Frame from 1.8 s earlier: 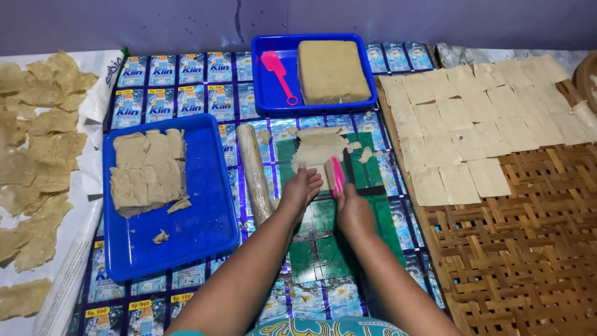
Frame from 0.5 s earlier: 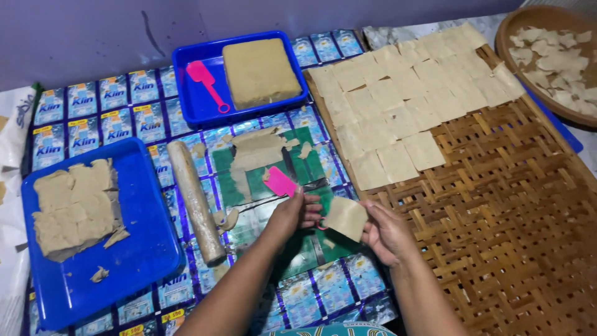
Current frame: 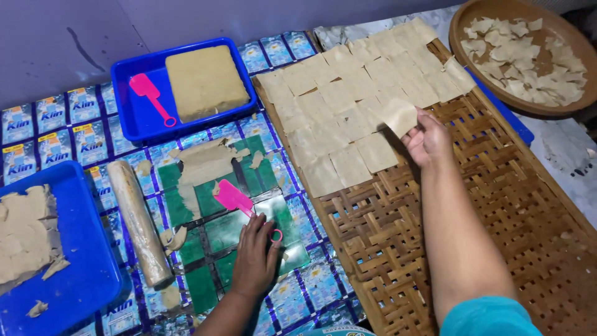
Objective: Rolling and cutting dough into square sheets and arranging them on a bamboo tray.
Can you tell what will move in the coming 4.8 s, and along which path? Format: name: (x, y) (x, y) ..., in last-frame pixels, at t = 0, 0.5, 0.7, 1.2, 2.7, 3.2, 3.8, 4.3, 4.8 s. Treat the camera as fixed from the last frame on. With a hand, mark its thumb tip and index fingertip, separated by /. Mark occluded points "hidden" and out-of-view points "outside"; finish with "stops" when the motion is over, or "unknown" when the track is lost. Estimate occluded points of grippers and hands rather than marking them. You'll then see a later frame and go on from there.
pink plastic spatula: (244, 205) (244, 205) (244, 205) (244, 205) (214, 184) (226, 225) (226, 222) (279, 180) (258, 170)
square dough sheet: (400, 117) (404, 135) (404, 137) (398, 147) stops
ragged flattened dough piece: (204, 164) (204, 164) (204, 164) (204, 164) (204, 164) (204, 164) (204, 164) (218, 156) (215, 161)
dough scrap strip: (173, 240) (173, 240) (173, 240) (173, 240) (173, 240) (173, 240) (198, 209) (221, 162) (215, 170)
left hand: (280, 243)/(272, 222) (280, 242)/(272, 220) (280, 241)/(273, 221) (278, 242)/(272, 222) (178, 270)/(173, 249) (187, 260)/(166, 236) (196, 222)/(190, 212) (215, 175)/(212, 163) (207, 172)/(207, 169)
right hand: (421, 115)/(416, 108) (419, 140)/(419, 133) (420, 144)/(420, 136) (424, 149)/(430, 142) (225, 186)/(215, 180) (231, 237)/(239, 232) (230, 237)/(225, 228) (280, 194)/(282, 189) (258, 179)/(262, 173)

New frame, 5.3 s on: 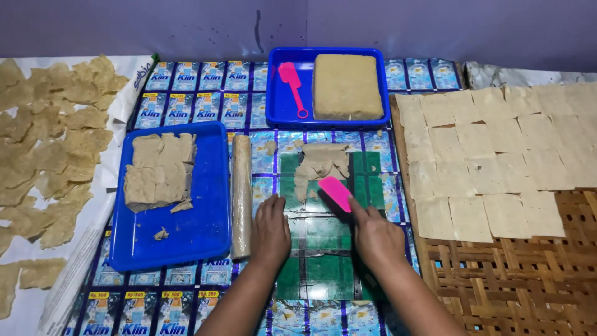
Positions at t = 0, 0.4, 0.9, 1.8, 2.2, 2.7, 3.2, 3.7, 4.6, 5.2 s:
pink plastic spatula: (345, 202) (310, 196) (335, 196) (309, 263) (315, 266) stops
plastic-wrapped rolling pin: (242, 196) (242, 196) (242, 196) (250, 184) (300, 210) (329, 151) (330, 158) (327, 168) (328, 183) (326, 203)
left hand: (284, 218)/(284, 199) (284, 220)/(278, 202) (283, 219)/(277, 202) (253, 209)/(232, 181) (286, 236)/(288, 204) (319, 158)/(308, 147) (305, 147)/(301, 152) (305, 160)/(299, 164) (304, 176)/(300, 156) (307, 212)/(301, 188)
right hand: (362, 223)/(352, 202) (328, 212)/(314, 194) (345, 209)/(343, 202) (323, 268)/(322, 248) (341, 213)/(343, 185) (352, 137)/(365, 143) (356, 148)/(361, 154) (352, 159)/(360, 166) (349, 173)/(351, 152) (347, 210)/(362, 180)

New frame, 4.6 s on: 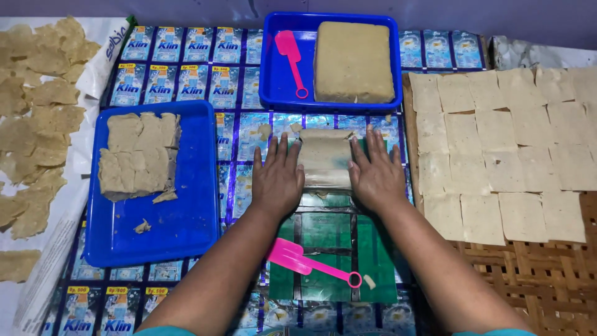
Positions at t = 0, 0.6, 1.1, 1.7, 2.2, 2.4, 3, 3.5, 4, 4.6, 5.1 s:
plastic-wrapped rolling pin: (326, 179) (324, 198) (324, 173) (318, 212) (346, 212) (349, 206) (318, 189) (311, 192) (313, 170) (311, 173) (310, 163)
left hand: (300, 168)/(296, 144) (302, 206)/(296, 181) (303, 152)/(295, 133) (319, 183)/(319, 152) (367, 164)/(368, 137) (371, 155)/(367, 129) (301, 173)/(296, 151) (295, 187)/(289, 162) (297, 145)/(285, 122) (296, 157)/(287, 135) (289, 140)/(281, 115)
right hand: (350, 164)/(353, 140) (345, 205)/(363, 173) (344, 146)/(353, 123) (334, 248)/(344, 214) (364, 244)/(383, 219) (363, 253)/(379, 223) (341, 200)/(350, 167) (328, 198)/(351, 166) (335, 143)/(352, 118) (332, 160)/(348, 133) (330, 140)/(335, 116)

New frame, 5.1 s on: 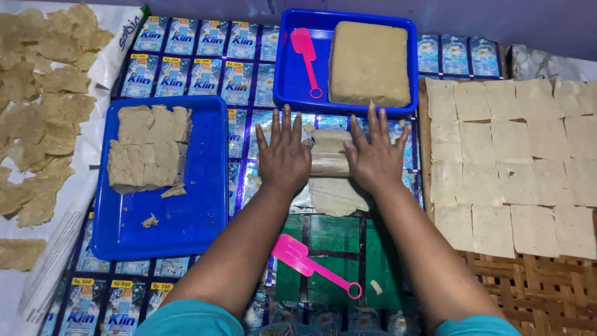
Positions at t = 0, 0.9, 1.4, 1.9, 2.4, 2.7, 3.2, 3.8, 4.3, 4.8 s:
pink plastic spatula: (312, 266) (317, 244) (367, 220) (368, 187) (349, 187) (324, 211) (321, 192) (340, 155) (407, 170) (380, 163)
plastic-wrapped rolling pin: (325, 165) (277, 183) (275, 178) stops
left hand: (306, 141)/(298, 115) (266, 212)/(251, 191) (271, 227)/(265, 200) stops
right hand: (346, 143)/(353, 119) (325, 265)/(327, 257) (367, 231)/(373, 230) (367, 196)/(377, 190) (347, 194)/(357, 192) (322, 221)/(330, 221) (318, 211)/(326, 200) (344, 164)/(341, 159) (413, 172)/(410, 173) (386, 163)/(386, 164)

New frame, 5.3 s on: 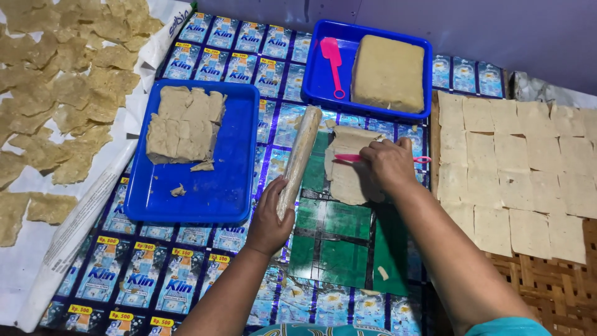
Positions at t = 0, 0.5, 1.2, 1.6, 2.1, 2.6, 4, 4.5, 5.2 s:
pink plastic spatula: (360, 159) (407, 194) (356, 189) (404, 199) (387, 217) (362, 223) (391, 188) (378, 184) (382, 200)
dough scrap strip: hidden hidden hidden (352, 197) (352, 197) (341, 198) (315, 196) stops
left hand: (289, 209)/(287, 183) (290, 208)/(287, 183) (289, 209)/(286, 184) (288, 210)/(286, 184) (289, 211)/(287, 186) (288, 214)/(286, 188) (290, 213)/(287, 186) (290, 213)/(287, 186) (304, 206)/(308, 186)
right hand: (365, 159)/(366, 163) (415, 195)/(413, 197) (359, 191)/(363, 193) (401, 204)/(408, 213) (383, 221)/(387, 227) (359, 231)/(362, 233) (398, 193)/(393, 193) (384, 194)/(385, 192) (371, 204)/(372, 211)

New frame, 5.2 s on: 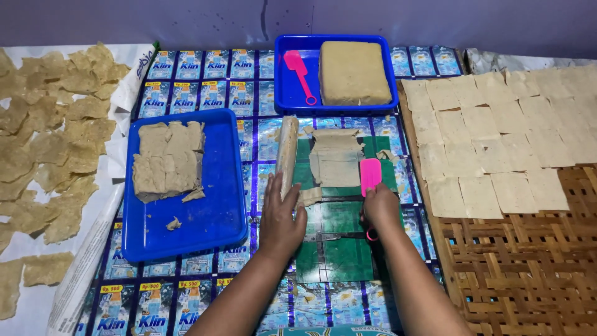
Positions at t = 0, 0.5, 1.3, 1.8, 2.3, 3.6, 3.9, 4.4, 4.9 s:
pink plastic spatula: (371, 186) (361, 181) (364, 185) (371, 183) (371, 183) (371, 183) (371, 183) (385, 165) (366, 126)
square dough sheet: (339, 174) (340, 171) (318, 164) (367, 201) (545, 205) (578, 184) stops
left hand: (300, 206)/(301, 186) (322, 160)/(333, 167) (301, 136)/(317, 154) (343, 162)/(353, 181) (412, 235)/(407, 211) (412, 227)/(409, 207) (382, 215)/(380, 194) (308, 188)/(309, 167) (320, 138)/(326, 126)
right hand: (363, 193)/(365, 199) (353, 190)/(356, 193) (355, 198)/(353, 193) (400, 200)/(386, 198) (582, 199)/(567, 201) (592, 203)/(596, 201) (405, 208)/(403, 197) (386, 178)/(388, 175) (374, 135)/(370, 129)

